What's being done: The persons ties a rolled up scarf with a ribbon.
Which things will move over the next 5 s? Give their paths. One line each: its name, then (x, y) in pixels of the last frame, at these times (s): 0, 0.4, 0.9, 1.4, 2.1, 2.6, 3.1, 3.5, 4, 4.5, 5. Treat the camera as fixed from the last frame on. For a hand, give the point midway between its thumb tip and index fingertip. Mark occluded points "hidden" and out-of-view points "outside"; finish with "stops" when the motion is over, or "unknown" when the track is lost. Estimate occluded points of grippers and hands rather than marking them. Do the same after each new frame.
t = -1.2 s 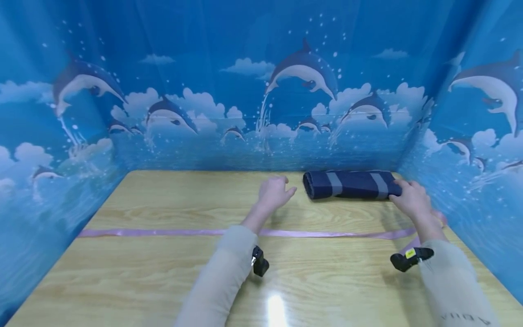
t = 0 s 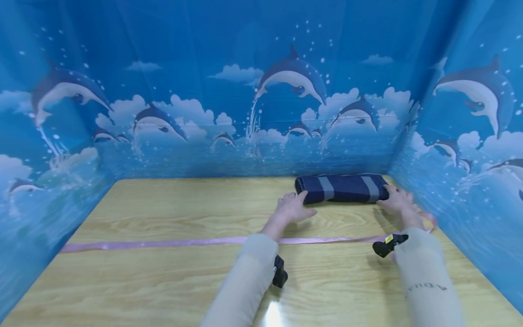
rolled navy scarf with grey stripes: (342, 188) (342, 188) (338, 190) (336, 194) (333, 197) (329, 196) (321, 193) (311, 193) (300, 196) (290, 203) (281, 207)
left hand: (311, 200) (315, 202) (309, 200) (302, 205) (296, 203) (285, 195) (275, 192) (264, 189) (249, 188) (240, 190) (236, 184)
right hand: (381, 193) (380, 194) (379, 199) (375, 200) (375, 199) (371, 194) (365, 193) (358, 192) (349, 196) (337, 205) (322, 217)

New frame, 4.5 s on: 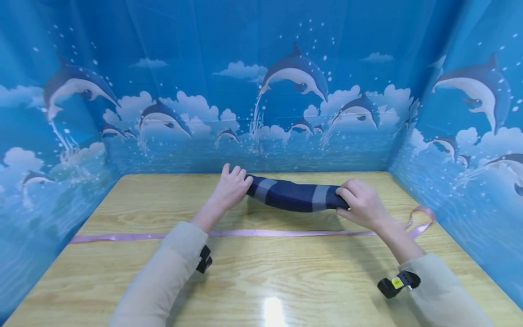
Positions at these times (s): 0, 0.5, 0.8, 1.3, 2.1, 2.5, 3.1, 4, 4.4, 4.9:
rolled navy scarf with grey stripes: (293, 196) (285, 201) (282, 204) (275, 210) (269, 221) (266, 224) (265, 228) (265, 231) stops
left hand: (244, 185) (240, 179) (241, 178) (244, 175) (254, 178) (253, 178) (250, 182) (240, 192) (239, 194) (240, 198)
right hand: (338, 198) (324, 209) (318, 217) (301, 235) (271, 260) (261, 261) (254, 264) (257, 282) (255, 292) (253, 292)

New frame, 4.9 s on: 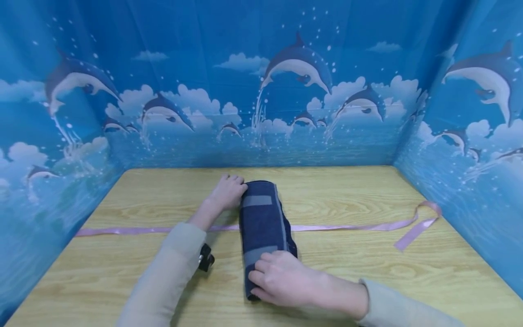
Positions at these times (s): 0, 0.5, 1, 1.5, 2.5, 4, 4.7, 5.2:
left hand: (242, 193) (230, 200) (218, 213) (215, 218) (204, 230) (205, 227) (205, 224) (195, 221)
right hand: (254, 287) (262, 262) (296, 238) (315, 233) (330, 231) (331, 225) (334, 222) (340, 217)

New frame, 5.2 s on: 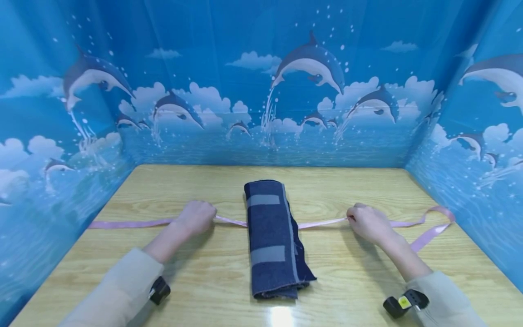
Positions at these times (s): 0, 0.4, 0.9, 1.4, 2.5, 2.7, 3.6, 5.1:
left hand: (204, 218) (196, 215) (195, 214) (195, 213) (196, 208) (202, 204) (213, 187) (242, 179)
right hand: (349, 219) (355, 218) (362, 216) (366, 215) (364, 201) (363, 198) (359, 189) (345, 178)

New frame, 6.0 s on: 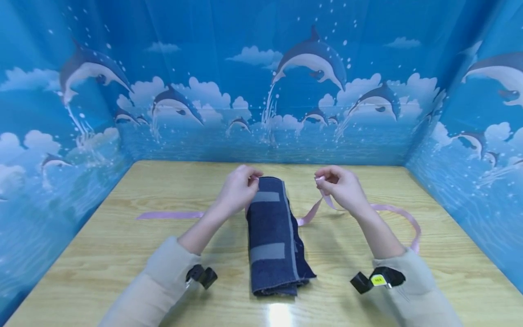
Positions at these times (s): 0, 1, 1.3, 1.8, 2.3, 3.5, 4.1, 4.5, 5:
pink satin ribbon: (303, 221) (303, 222) (303, 222) (302, 222) (300, 220) (288, 214) (287, 212) (287, 205) (281, 198)
left hand: (259, 178) (267, 177) (268, 177) (270, 175) (271, 177) (276, 177) (278, 177) (273, 181) (273, 188)
right hand: (316, 179) (292, 182) (290, 182) (282, 180) (275, 182) (271, 185) (274, 180) (277, 181) (283, 183)

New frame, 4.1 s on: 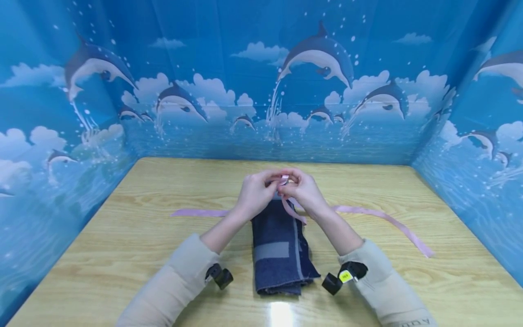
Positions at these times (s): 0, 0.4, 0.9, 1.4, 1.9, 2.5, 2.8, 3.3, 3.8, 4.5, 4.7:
pink satin ribbon: (292, 212) (291, 204) (285, 197) (281, 198) (278, 197) (277, 200) (277, 200) (278, 203) (281, 204) stops
left hand: (283, 176) (278, 179) (278, 187) (262, 190) (256, 190) (249, 188) (247, 191) (236, 191) (229, 189) (218, 188) (214, 187)
right hand: (279, 179) (282, 179) (288, 182) (294, 183) (298, 183) (310, 180) (316, 180) (328, 181) (338, 185) (349, 185) (353, 185)

